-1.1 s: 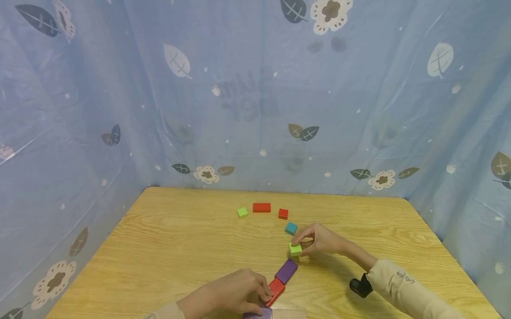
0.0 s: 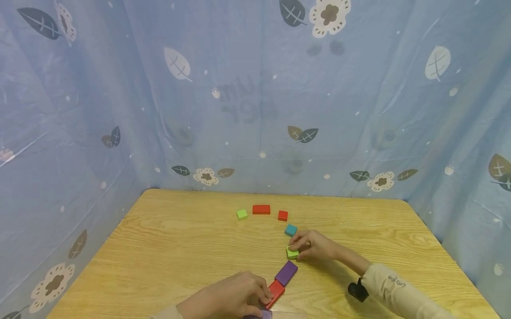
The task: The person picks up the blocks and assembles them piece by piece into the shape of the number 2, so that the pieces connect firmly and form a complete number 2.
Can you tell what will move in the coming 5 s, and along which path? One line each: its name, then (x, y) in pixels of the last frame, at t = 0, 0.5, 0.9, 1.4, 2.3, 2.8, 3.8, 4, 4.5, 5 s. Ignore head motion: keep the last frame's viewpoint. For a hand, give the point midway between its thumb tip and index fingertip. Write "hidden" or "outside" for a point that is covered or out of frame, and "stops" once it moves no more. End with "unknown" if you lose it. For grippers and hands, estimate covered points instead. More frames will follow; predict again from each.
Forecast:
right hand: (294, 256) (294, 258) (293, 258) (294, 259) (296, 261) (300, 249) (300, 219) (299, 221) (293, 229) (292, 232)

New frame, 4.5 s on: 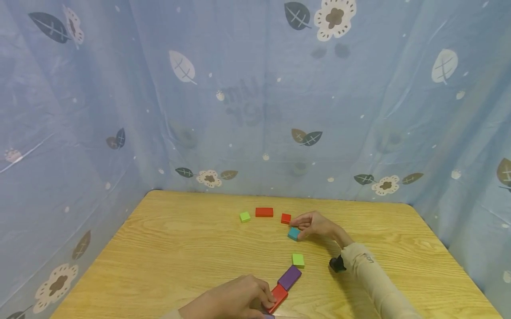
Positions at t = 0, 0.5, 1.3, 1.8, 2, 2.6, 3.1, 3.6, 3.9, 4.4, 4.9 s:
teal square block: (294, 233) (294, 234) (299, 223) (293, 236) (290, 243) (296, 244) (293, 246) stops
right hand: (296, 232) (295, 235) (301, 224) (295, 238) (293, 246) (298, 247) (296, 248) (296, 250) (295, 250) (301, 235) (302, 205)

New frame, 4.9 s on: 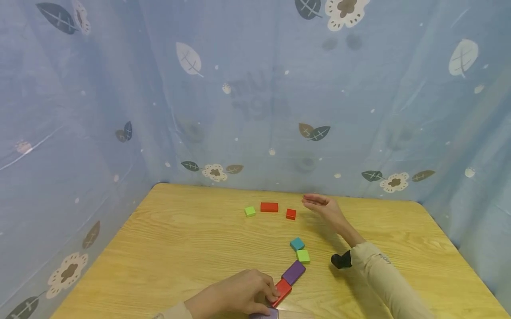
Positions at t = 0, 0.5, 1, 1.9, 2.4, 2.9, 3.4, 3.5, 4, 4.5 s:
right hand: (307, 202) (302, 201) (296, 208) (293, 215) (299, 209) (300, 209) (298, 207) (297, 207) (290, 212) (290, 225)

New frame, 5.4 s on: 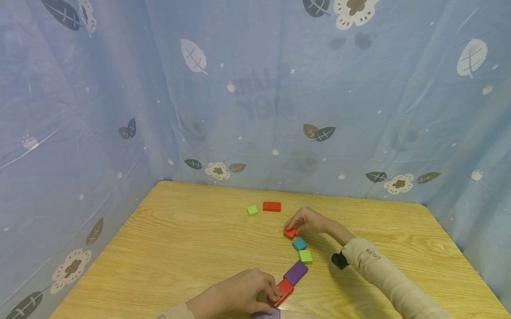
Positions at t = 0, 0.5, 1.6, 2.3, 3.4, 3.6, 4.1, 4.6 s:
long red rectangular block: (272, 206) (272, 206) (272, 206) (272, 206) (272, 205) (271, 204) (276, 193) (279, 192)
right hand: (292, 234) (289, 235) (296, 202) (288, 188) (276, 205) (276, 205) (282, 195) (284, 195)

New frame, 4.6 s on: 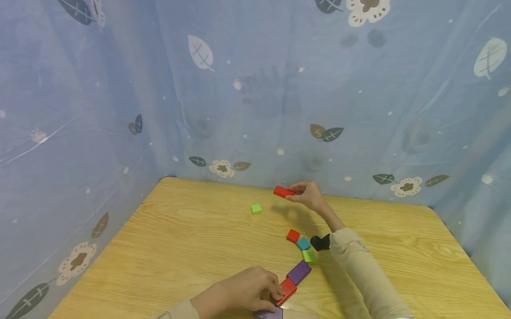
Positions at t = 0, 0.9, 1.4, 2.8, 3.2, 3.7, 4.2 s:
long red rectangular block: (283, 192) (275, 221) (274, 234) stops
right hand: (288, 195) (280, 223) (279, 235) (279, 229) (282, 186) (271, 189) (265, 195)

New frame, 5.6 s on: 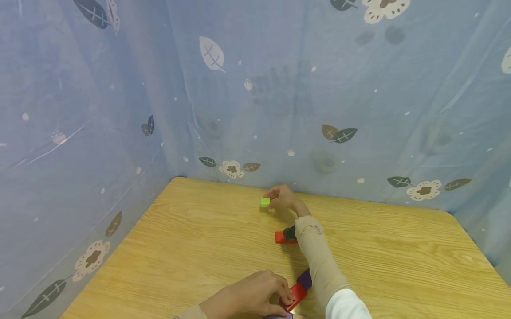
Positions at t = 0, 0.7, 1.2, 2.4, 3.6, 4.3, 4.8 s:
lime green square block: (265, 203) (264, 200) (261, 220) (268, 242) stops
right hand: (268, 203) (265, 203) (262, 223) (268, 245) (271, 246) (282, 228) (324, 217)

